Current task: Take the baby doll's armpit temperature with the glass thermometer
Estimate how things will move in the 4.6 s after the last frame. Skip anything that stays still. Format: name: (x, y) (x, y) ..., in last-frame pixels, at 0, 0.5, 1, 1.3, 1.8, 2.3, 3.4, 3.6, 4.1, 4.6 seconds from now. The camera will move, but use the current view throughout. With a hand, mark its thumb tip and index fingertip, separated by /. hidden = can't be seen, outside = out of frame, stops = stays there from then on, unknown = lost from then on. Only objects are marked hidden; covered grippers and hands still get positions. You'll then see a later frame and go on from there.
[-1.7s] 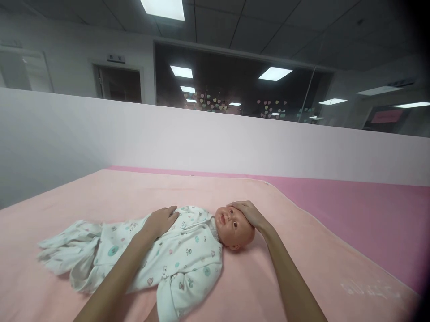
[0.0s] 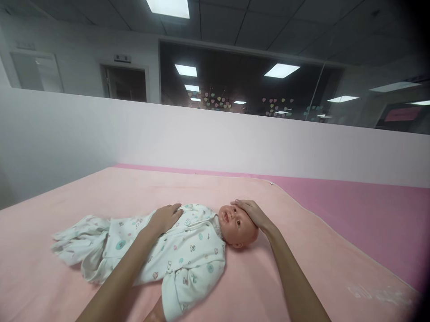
glass thermometer with blue end: hidden hidden hidden hidden hidden hidden (212, 200) (213, 202) (264, 267) (258, 263)
left hand: (183, 210)/(182, 206) (182, 210)/(180, 203) (183, 209)/(177, 203) (192, 201)/(195, 197) (203, 213)/(204, 219) (200, 207)/(202, 211) (191, 203)/(194, 192) (194, 206)/(197, 198) (212, 221)/(219, 215) (207, 217)/(210, 215)
right hand: (236, 201)/(231, 203) (236, 202)/(232, 207) (236, 202)/(234, 210) (237, 202)/(241, 215) (237, 201)/(236, 208) (210, 216)/(205, 214) (236, 200)/(232, 203) (233, 200)/(230, 202) (295, 282)/(294, 275) unknown

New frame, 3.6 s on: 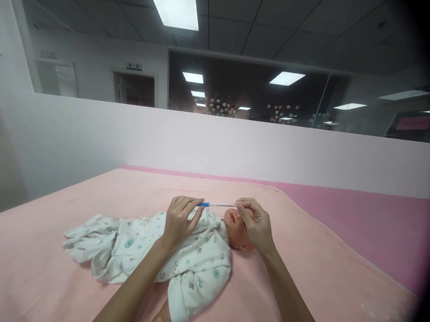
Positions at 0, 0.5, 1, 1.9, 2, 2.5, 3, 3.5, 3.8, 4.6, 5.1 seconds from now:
glass thermometer with blue end: (220, 205) (267, 270) (261, 269) (249, 267) stops
left hand: (201, 208)/(204, 201) (218, 225)/(225, 219) (213, 220)/(216, 218) (214, 221)/(215, 220) (214, 221)/(215, 220) (214, 222)/(217, 219) (209, 228)/(217, 223) (206, 229)/(215, 221) (207, 229)/(215, 224) (211, 227)/(216, 224) (211, 228)/(216, 224)
right hand: (240, 204)/(236, 206) (304, 290)/(302, 283) unknown

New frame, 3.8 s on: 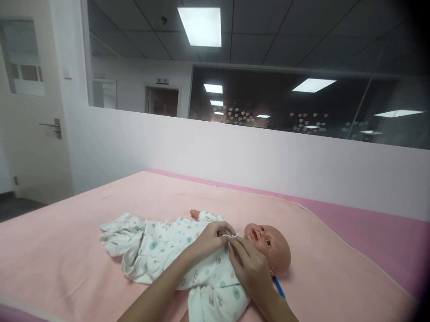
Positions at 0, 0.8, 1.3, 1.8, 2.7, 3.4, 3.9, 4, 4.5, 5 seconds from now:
left hand: (228, 240)/(236, 236) (232, 239)/(238, 237) (232, 241)/(238, 237) (230, 240)/(237, 236) (232, 238)/(235, 233) (230, 235)/(235, 234) (230, 237)/(236, 234) (231, 236)/(236, 233) (221, 234)/(224, 229) (217, 236)/(221, 229)
right hand: (234, 248)/(228, 242) (234, 247)/(230, 240) (234, 247)/(229, 242) (234, 247)/(229, 242) (236, 246)/(232, 242) (237, 244)/(231, 244) (237, 244)/(232, 242) (235, 245)/(232, 240) (239, 241)/(236, 238) (222, 242)/(220, 243)

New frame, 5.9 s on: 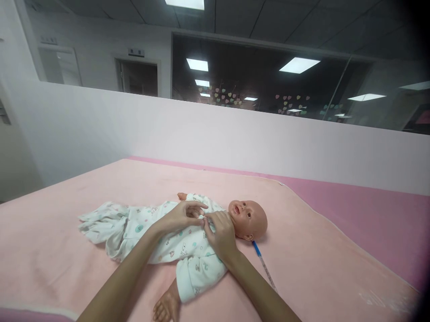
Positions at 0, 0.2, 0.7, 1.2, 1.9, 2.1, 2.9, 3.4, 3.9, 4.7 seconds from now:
left hand: (205, 220)/(209, 207) (204, 222)/(208, 207) (203, 222)/(206, 206) (201, 225)/(205, 203) (201, 219)/(207, 202) (202, 217)/(207, 201) (180, 222)/(190, 211) (178, 223)/(190, 212) (183, 224)/(190, 212) (185, 225)/(190, 210)
right hand: (207, 220)/(204, 220) (207, 219)/(205, 219) (209, 219)/(209, 221) (208, 219)/(207, 222) (206, 221)/(206, 220) (203, 223)/(204, 222) (183, 227)/(185, 224) (186, 224)/(184, 226) (188, 223)/(184, 223) (192, 221)/(187, 221)

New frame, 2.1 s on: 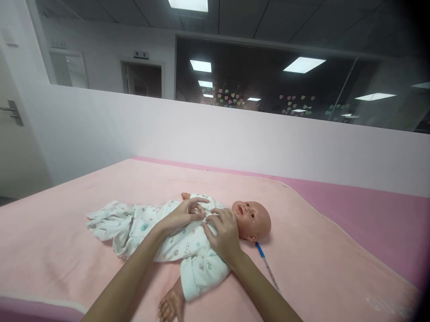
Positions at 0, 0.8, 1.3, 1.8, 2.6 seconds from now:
left hand: (206, 216)/(211, 201) (185, 221)/(193, 211) (183, 222)/(194, 212) (187, 223)/(194, 212) (189, 224)/(194, 209)
right hand: (207, 222)/(207, 221) (187, 226)/(189, 223) (190, 224)/(188, 225) (192, 222)/(188, 222) (196, 221)/(191, 221)

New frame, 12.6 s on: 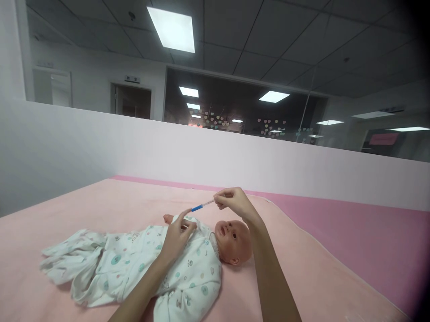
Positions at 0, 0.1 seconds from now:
left hand: (195, 223)/(194, 209) (203, 233)/(205, 225)

